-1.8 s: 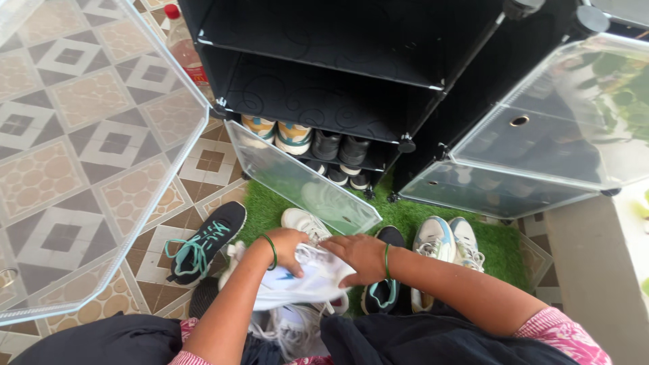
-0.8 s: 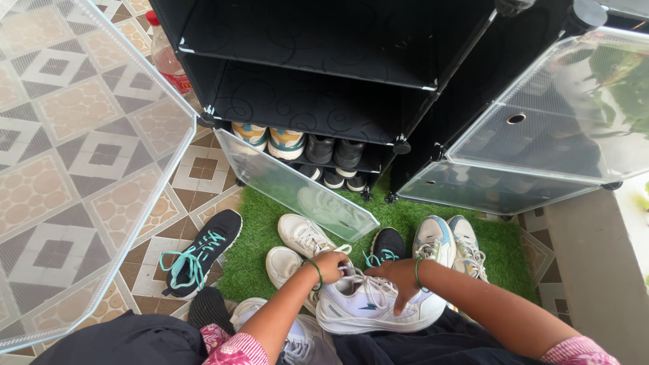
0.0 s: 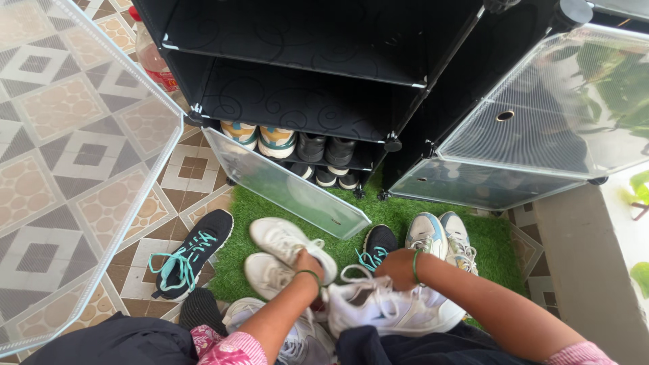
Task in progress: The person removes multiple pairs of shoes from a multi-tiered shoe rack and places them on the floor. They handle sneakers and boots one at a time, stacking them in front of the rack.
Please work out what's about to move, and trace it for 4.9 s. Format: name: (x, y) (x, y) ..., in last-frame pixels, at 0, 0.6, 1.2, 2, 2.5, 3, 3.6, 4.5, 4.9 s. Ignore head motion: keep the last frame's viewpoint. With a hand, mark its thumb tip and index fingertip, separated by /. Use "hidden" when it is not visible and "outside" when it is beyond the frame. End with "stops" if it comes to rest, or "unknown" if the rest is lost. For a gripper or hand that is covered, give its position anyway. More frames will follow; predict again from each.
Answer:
white and lavender sneaker: (393, 308) (458, 274) (466, 270) stops
pair of cream sneakers with pink lining: (286, 264) (202, 242) (201, 249) stops
small translucent rack door: (284, 185) (284, 185) (288, 186) (262, 217) (232, 229) stops
black leather shoe: (340, 154) (340, 154) (340, 154) (340, 154) (340, 154) (340, 154) (346, 155) (355, 160) (365, 185)
left hand: (314, 275)/(311, 268) (228, 258)/(232, 257) (303, 232)/(300, 228) (291, 249)/(288, 245) (269, 242)/(264, 238) (314, 212)/(318, 195) (332, 174)/(344, 146) (345, 186)/(353, 157) (360, 219)/(366, 193)
right hand: (397, 286)/(383, 284) (446, 251)/(445, 248) (411, 228)/(398, 205) (319, 312)/(312, 282) (275, 331)/(258, 290) (279, 302)/(259, 274) (343, 180)/(347, 160) (345, 197)/(347, 187) (368, 223)/(373, 218)

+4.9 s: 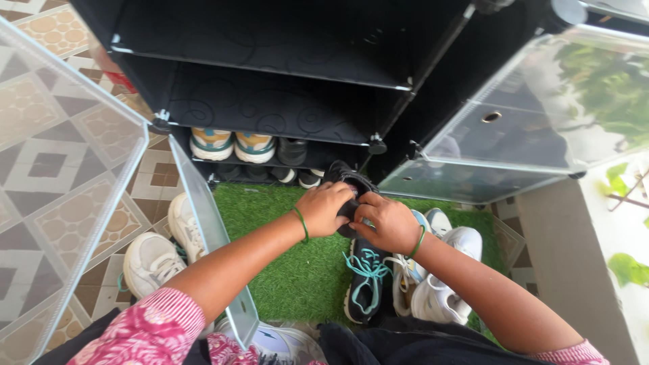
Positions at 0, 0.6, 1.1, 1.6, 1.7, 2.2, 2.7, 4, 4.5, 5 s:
black leather shoe: (350, 191) (425, 204) (446, 212) (448, 207) (449, 205) (441, 214) stops
black leather shoe: (292, 151) (292, 151) (292, 151) (292, 151) (292, 151) (295, 155) (294, 160) (316, 176) (364, 210) (458, 211)
left hand: (347, 223)/(352, 196) (423, 235)/(418, 199) (440, 253)/(435, 220) (419, 242)/(418, 218) (406, 230)/(404, 212) (302, 169)/(297, 155) (293, 171)/(293, 144) (319, 187)/(301, 181) (364, 214)/(347, 213) (447, 210)/(438, 208)
right hand: (354, 229)/(360, 223) (423, 220)/(433, 215) (446, 229)/(448, 224) (429, 231)/(439, 217) (422, 227)/(431, 213) (332, 204)/(330, 176) (300, 177)/(302, 143) (322, 213)/(325, 197) (368, 237)/(371, 224) (451, 237)/(454, 223)

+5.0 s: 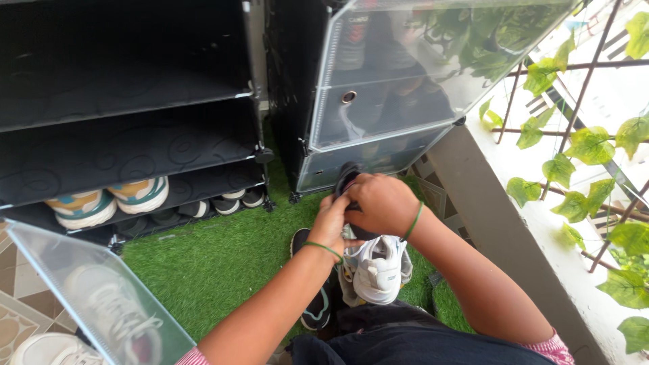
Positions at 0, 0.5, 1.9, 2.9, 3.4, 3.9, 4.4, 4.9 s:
black leather shoe: (351, 191) (391, 185) (390, 179) stops
white, teal and tan sneaker: (140, 195) (140, 195) (140, 195) (152, 190) (154, 190) (160, 205) (170, 208) (191, 209)
left hand: (348, 192)/(345, 191) (388, 197)/(379, 181) (267, 196)/(262, 188) (171, 196)/(160, 194) (169, 196)/(157, 191) (168, 186)/(170, 198) (183, 200)/(187, 205) (219, 215)/(201, 231)
right hand: (350, 217)/(352, 203) (381, 190)/(393, 183) (267, 209)/(272, 183) (180, 219)/(167, 186) (162, 209)/(164, 188) (165, 217)/(174, 210) (182, 226)/(183, 197) (221, 249)/(218, 221)

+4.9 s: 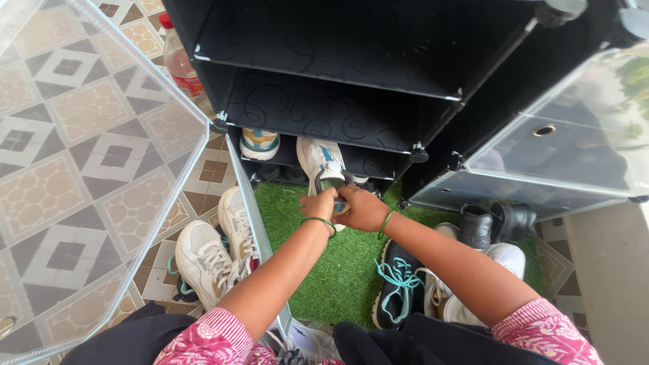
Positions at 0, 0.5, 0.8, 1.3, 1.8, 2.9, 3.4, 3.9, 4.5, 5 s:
white, teal and tan sneaker: (324, 177) (357, 200) (404, 227) (526, 250) (560, 281) (551, 302) stops
left hand: (335, 191)/(309, 198) (369, 224)/(344, 228) (404, 240)/(385, 243) (517, 270)/(504, 259) (551, 325)/(528, 284) (512, 299)/(517, 283) (438, 221)/(440, 215) (315, 186)/(309, 186) (275, 154)/(252, 134) (272, 152)/(249, 123)
right hand: (333, 222)/(336, 196) (369, 254)/(376, 235) (410, 279)/(418, 253) (522, 301)/(537, 281) (551, 316)/(573, 308) (535, 294)/(548, 279) (449, 236)/(450, 221) (315, 209)/(315, 185) (276, 182)/(277, 147) (270, 172)/(265, 147)

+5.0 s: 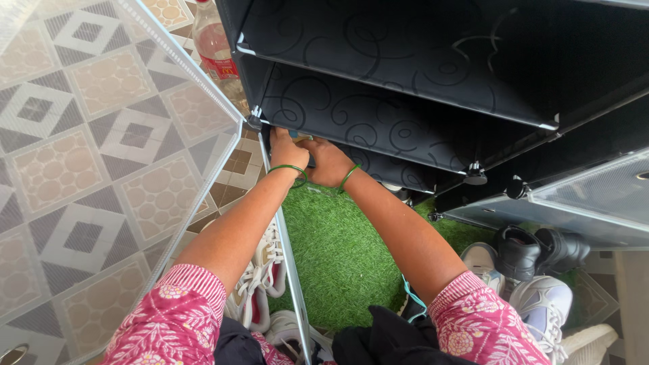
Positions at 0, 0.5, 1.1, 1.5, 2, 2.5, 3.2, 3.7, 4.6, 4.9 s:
white, teal and tan sneaker: (295, 141) (302, 150) (321, 171) (317, 170) (347, 201) (405, 253) (589, 332) outside (589, 322) (589, 322)
left hand: (301, 150)/(279, 116) (302, 147)/(281, 120) (321, 183)/(297, 163) (331, 199)/(299, 180) (345, 223)/(318, 194) (385, 265)/(366, 227) (539, 316)/(537, 281) (622, 356)/(610, 318) (546, 312)/(552, 299) (473, 245)/(479, 238)
right hand: (299, 174)/(295, 145) (307, 174)/(308, 155) (333, 216)/(335, 198) (347, 224)/(341, 211) (368, 254)/(365, 242) (430, 314)/(421, 286) outside (619, 355)/(637, 344) (555, 316)/(575, 311) (497, 277)/(514, 265)

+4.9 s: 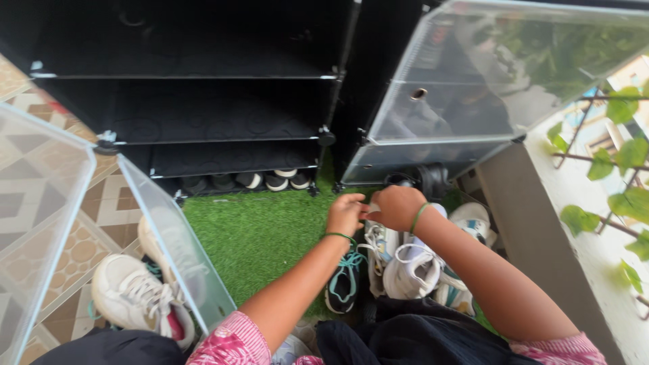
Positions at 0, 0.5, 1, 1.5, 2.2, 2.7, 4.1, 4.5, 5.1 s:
dark grey slip-on shoe with white sole: (286, 172) (286, 172) (286, 172) (278, 180) (282, 183) (279, 189) (342, 213) (417, 214) (430, 205)
left hand: (357, 204)/(362, 197) (271, 202)/(270, 198) (283, 205)/(274, 192) (288, 206)/(277, 185) (295, 209)/(283, 190) (285, 196)/(277, 201) (338, 229)/(342, 241) (401, 226)/(402, 223) (415, 231)/(416, 217)
right hand: (367, 219)/(380, 206) (303, 223)/(300, 193) (293, 223)/(286, 193) (290, 216)/(284, 186) (294, 210)/(281, 194) (290, 218)/(282, 205) (344, 254)/(352, 244) (394, 236)/(419, 224) (423, 230)/(434, 214)

